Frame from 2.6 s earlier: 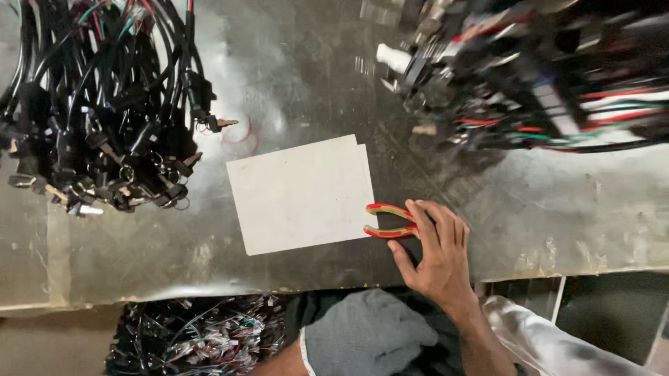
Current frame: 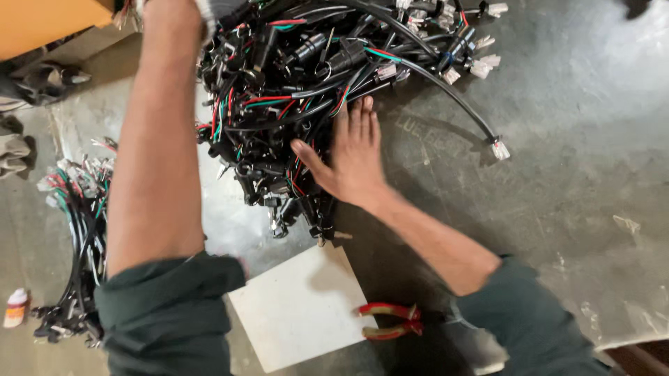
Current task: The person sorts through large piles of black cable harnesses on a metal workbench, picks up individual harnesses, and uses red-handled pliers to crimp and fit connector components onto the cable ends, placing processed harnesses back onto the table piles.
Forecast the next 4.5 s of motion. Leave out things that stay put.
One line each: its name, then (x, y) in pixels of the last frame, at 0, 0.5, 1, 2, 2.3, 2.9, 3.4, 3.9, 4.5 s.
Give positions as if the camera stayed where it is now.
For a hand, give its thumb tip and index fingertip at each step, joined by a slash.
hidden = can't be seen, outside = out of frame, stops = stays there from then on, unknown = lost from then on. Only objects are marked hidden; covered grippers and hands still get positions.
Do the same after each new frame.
large pile of black cable harnesses: (308, 94) (316, 100) (304, 110) (292, 168) (292, 168) (292, 168) (292, 168) (292, 168) (307, 131)
pair of black cable harnesses: hidden (406, 54) (359, 133) (288, 253) (214, 275) (221, 300) (137, 338) hidden hidden
black cable harness with keys: hidden hidden hidden (462, 321) (462, 321) (466, 279) outside hidden hidden
black cable harness with keys: (444, 89) (444, 89) (444, 89) (444, 89) (437, 92) (453, 182) (312, 171) hidden hidden
right hand: (294, 144)/(345, 91) (397, 50)/(399, 41) unknown

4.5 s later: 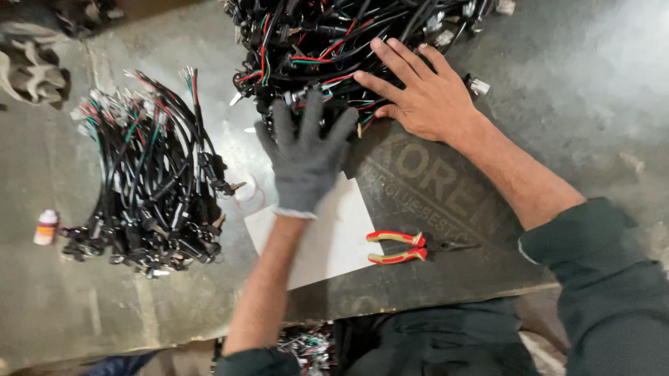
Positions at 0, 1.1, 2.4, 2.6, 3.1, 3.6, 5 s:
large pile of black cable harnesses: (334, 47) outside (399, 54) (400, 55) (398, 60) (409, 66) (409, 66)
bunch of black cable harnesses: hidden hidden hidden hidden hidden (464, 48) (362, 113)
left hand: (357, 142)/(358, 107) (351, 56)/outside (408, 187)/(351, 135) (404, 185)/(351, 135) (385, 87)/(346, 29) (469, 31)/(416, 41) (379, 148)/(380, 149)
right hand: (373, 109)/(346, 65) (367, 23)/outside (427, 157)/(469, 133) (457, 152)/(504, 135) (436, 53)/(479, 36) (447, 70)/(469, 57) (582, 66)/(589, 54)

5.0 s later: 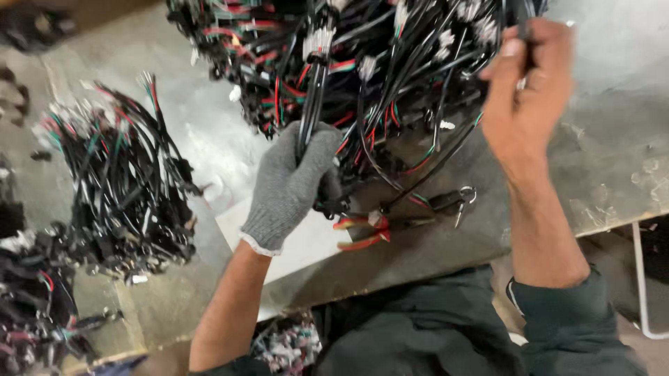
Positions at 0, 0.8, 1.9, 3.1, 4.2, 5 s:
bunch of black cable harnesses: (311, 104) (323, 130) (438, 192) (403, 123) (380, 78) hidden
left hand: (331, 137)/(335, 138) (359, 158)/(355, 133) (424, 239)/(420, 181) (421, 147)/(397, 127) (374, 102)/(379, 76) (344, 236)/(348, 183)
right hand: (514, 42)/(519, 30) (378, 212)/(395, 191) (427, 245)/(438, 239) (366, 197)/(369, 180) (466, 129)/(466, 120) (467, 129)/(446, 134)

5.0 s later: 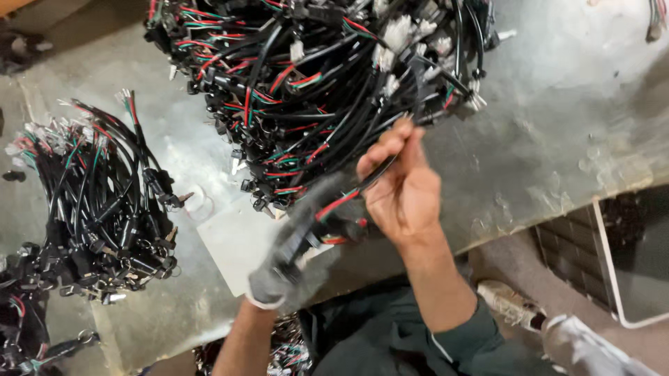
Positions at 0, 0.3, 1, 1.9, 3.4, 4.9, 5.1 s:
black cable harness with keys: (371, 178) (352, 177) (387, 176) stops
black cable harness with keys: hidden hidden (468, 38) (483, 53) (502, 36) (358, 82) (358, 82)
black cable harness with keys: hidden hidden hidden hidden hidden (442, 82) (499, 91)
left hand: (324, 236)/(325, 185) (313, 221)/(301, 181) (360, 200)/(347, 161) (361, 198)/(347, 163) stops
right hand: (429, 127)/(411, 132) (382, 157)/(376, 156) (443, 42)/(492, 18) (481, 56)/(484, 36) (500, 1)/outside (465, 66)/(434, 61) (507, 26)/(496, 20)

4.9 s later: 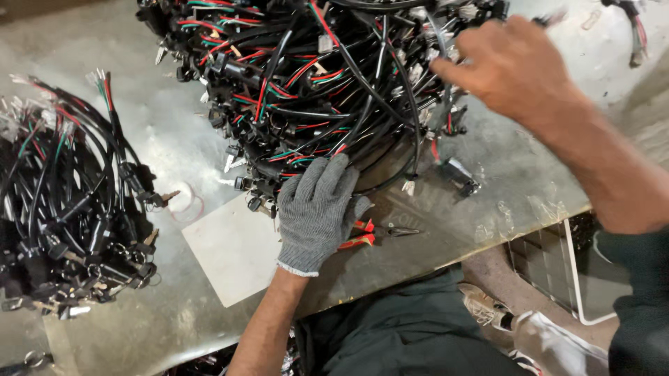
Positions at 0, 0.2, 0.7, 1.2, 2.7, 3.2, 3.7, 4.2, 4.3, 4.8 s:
black cable harness with keys: (450, 89) (510, 101) (314, 107) (350, 112) hidden hidden hidden hidden hidden hidden
black cable harness with keys: hidden hidden hidden hidden (400, 6) (386, 38) (374, 66) (363, 92) (354, 88) hidden
left hand: (365, 199)/(353, 167) (368, 202)/(355, 168) (360, 212)/(363, 195) (353, 189)/(344, 154) (359, 186)/(347, 151) (362, 186)/(351, 150) (348, 185)/(354, 164) (358, 183)/(344, 149) stops
right hand: (474, 74)/(443, 67) (523, 37)/(512, 31) (402, 119)/(395, 85) (354, 94)/(372, 67) (325, 13)/(341, 1) unknown

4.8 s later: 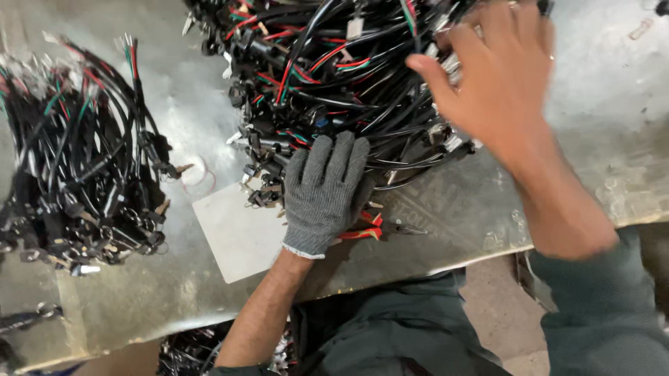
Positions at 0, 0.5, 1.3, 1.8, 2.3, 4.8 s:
left hand: (369, 179)/(362, 141) (368, 180)/(365, 144) (369, 178)/(359, 141) (372, 181)/(366, 144) (375, 180)/(367, 144) (350, 174)/(340, 150)
right hand: (415, 74)/(446, 65) outside unknown

